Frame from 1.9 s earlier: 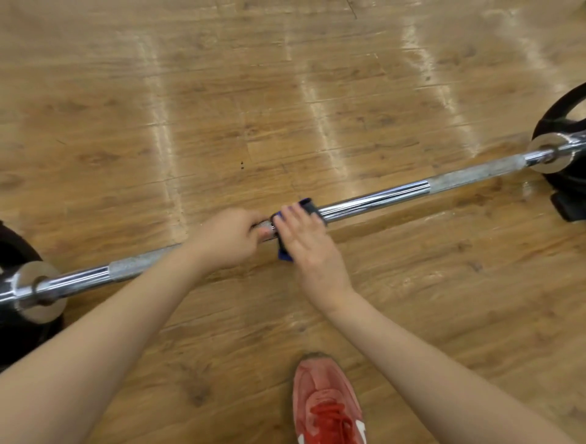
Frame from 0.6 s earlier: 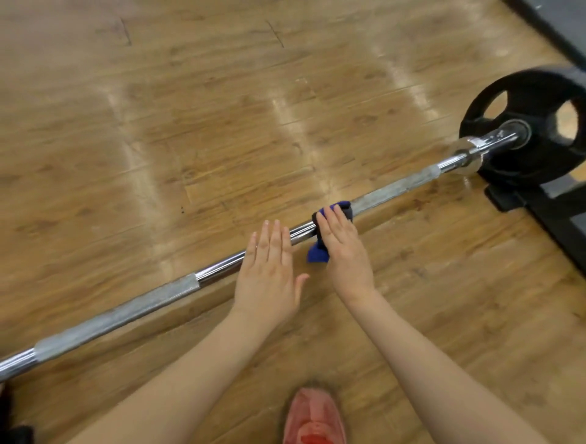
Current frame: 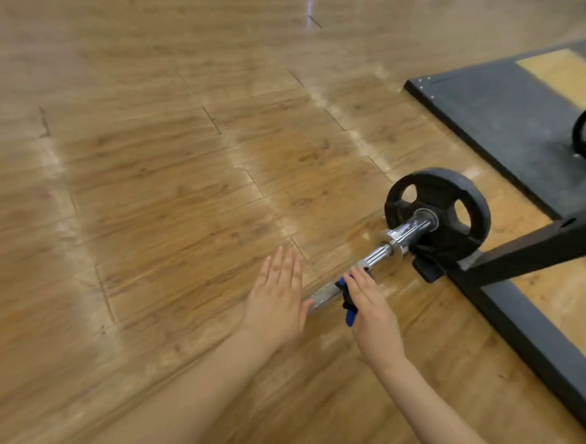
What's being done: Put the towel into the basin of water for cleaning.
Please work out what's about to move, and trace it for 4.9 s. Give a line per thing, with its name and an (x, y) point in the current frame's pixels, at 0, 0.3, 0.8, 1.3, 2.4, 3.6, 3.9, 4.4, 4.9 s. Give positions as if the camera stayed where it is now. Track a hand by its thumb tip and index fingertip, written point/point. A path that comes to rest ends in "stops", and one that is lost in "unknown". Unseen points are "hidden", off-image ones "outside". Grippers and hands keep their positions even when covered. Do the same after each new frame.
blue and black cloth: (350, 295) (415, 302) (378, 262) (370, 265) (387, 294) (379, 279) (382, 255) (380, 254) (374, 264)
left hand: (311, 293)/(288, 255) (366, 296)/(340, 263) (363, 300)/(343, 261) (367, 292)/(344, 260) (346, 296)/(344, 257) (357, 278)/(350, 253) (359, 277)/(351, 257) (358, 276)/(352, 260) (359, 279)/(352, 262)
right hand: (357, 317)/(344, 277) (430, 304)/(412, 265) (381, 271)/(370, 246) (377, 273)/(371, 249) (395, 298)/(390, 269) (390, 271)/(382, 247) (385, 263)/(384, 242) (379, 260)/(373, 246) (379, 263)/(370, 252)

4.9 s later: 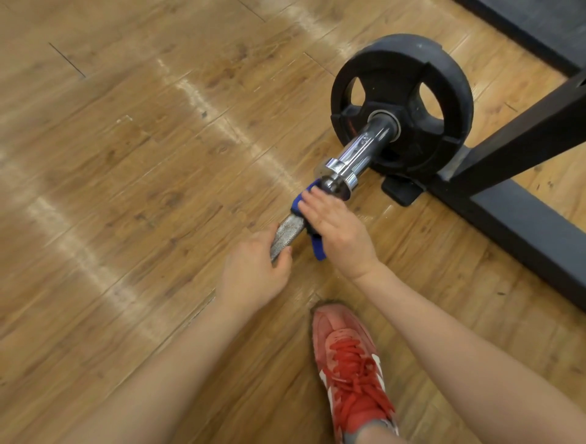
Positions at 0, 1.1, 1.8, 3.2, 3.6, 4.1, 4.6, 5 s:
blue and black cloth: (311, 212) (310, 212) (306, 218) (342, 181) (338, 175) (331, 167) (348, 170) (358, 181)
left hand: (289, 241)/(283, 217) (295, 238)/(283, 221) (285, 239)/(289, 249) (326, 226)/(304, 195) (328, 235)/(303, 199) (331, 244)/(304, 205) (338, 243)/(304, 198) (333, 240)/(304, 195)
right hand: (316, 211)/(304, 197) (324, 223)/(310, 207) (317, 227)/(303, 208) (358, 206)/(341, 168) (364, 210)/(336, 169) (343, 181)/(322, 138) (368, 186)/(347, 158) (363, 203)/(347, 170)

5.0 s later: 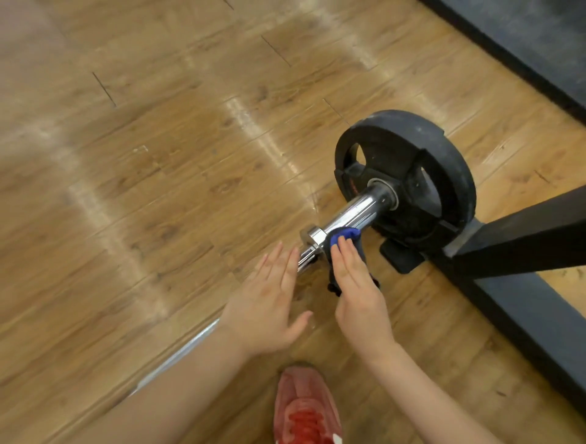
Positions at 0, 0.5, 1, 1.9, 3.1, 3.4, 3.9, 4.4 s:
blue and black cloth: (342, 252) (368, 259) (352, 229) (367, 214) (366, 242) (348, 247) (359, 247) (332, 265)
left hand: (308, 310)/(289, 254) (334, 272)/(300, 228) (331, 269)/(305, 221) (340, 272)/(317, 211) (340, 271)/(315, 217) (342, 272)/(317, 213) (342, 273)/(316, 213) (313, 270)/(314, 212)
right hand: (345, 277)/(333, 239) (388, 265)/(392, 215) (361, 233)/(345, 203) (372, 236)/(357, 186) (348, 239)/(333, 217) (360, 237)/(341, 213) (374, 227)/(362, 202) (344, 260)/(336, 241)

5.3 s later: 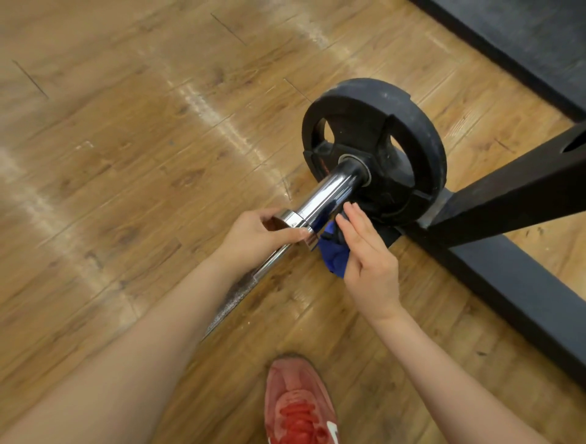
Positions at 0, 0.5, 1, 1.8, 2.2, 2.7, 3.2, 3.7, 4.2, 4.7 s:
blue and black cloth: (335, 247) (305, 229) (336, 230) (346, 219) (340, 219) (332, 207) (346, 224) (338, 215) (329, 229) (336, 233)
left hand: (308, 233)/(297, 215) (280, 247)/(275, 225) (296, 260)/(275, 226) (300, 260)/(274, 224) (302, 260)/(274, 222) (306, 250)/(272, 211) (327, 232)/(295, 197) (299, 242)/(275, 214) (290, 266)/(260, 248) (295, 266)/(262, 248)
right hand: (357, 237)/(343, 213) (320, 235)/(306, 216) (342, 218)/(326, 198) (362, 206)/(342, 172) (358, 207)/(346, 176) (334, 224)/(317, 202) (366, 214)/(357, 187) (348, 209)/(334, 182) (332, 223)/(309, 203) (336, 218)/(316, 191)

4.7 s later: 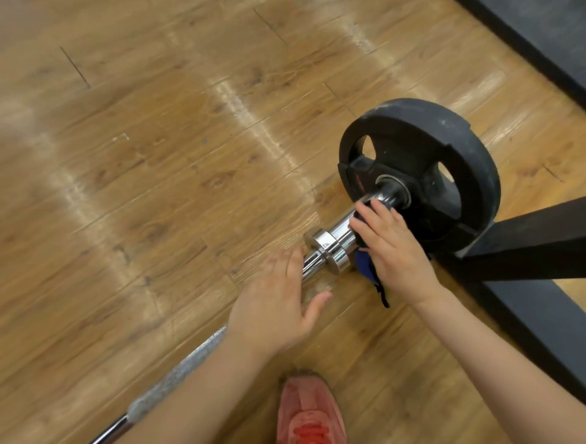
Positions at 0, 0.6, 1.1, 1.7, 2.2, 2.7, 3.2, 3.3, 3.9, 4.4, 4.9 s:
blue and black cloth: (367, 256) (369, 260) (212, 345) outside outside outside outside outside outside outside outside
left hand: (323, 288)/(288, 261) (330, 286)/(299, 234) (160, 423)/(155, 356) outside/(49, 432) outside/(43, 434) outside outside outside outside outside outside
right hand: (368, 241)/(351, 211) (378, 239)/(363, 206) (236, 361)/(201, 327) outside outside/(72, 432) outside outside outside outside outside outside

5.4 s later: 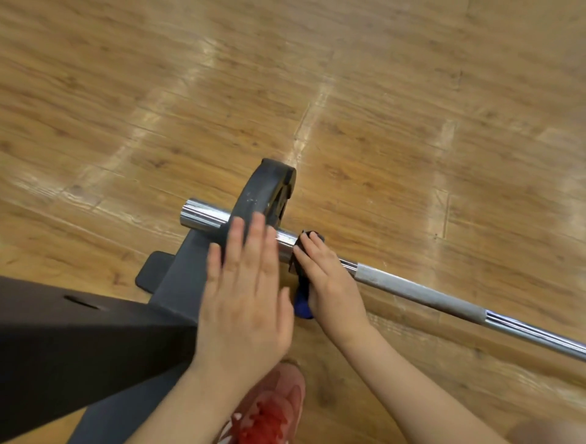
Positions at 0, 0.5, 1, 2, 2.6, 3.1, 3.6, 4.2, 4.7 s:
blue and black cloth: (304, 276) (305, 274) (301, 272) (302, 271) (319, 296) (329, 297) (327, 296) (328, 299) (314, 301)
left hand: (280, 285)/(262, 225) (264, 282)/(230, 227) (265, 281)/(232, 228) (268, 286)/(234, 235) (292, 306)/(281, 250) (292, 315)/(291, 257) (291, 315)/(290, 259) (288, 320)/(289, 258) (294, 309)/(289, 259)
right hand: (315, 271)/(301, 241) (317, 263)/(300, 246) (295, 249)/(281, 234) (307, 280)/(292, 266) (341, 282)/(330, 252) (336, 272)/(329, 244) (330, 280)/(326, 256) (344, 275)/(330, 253) (306, 261)/(299, 239)

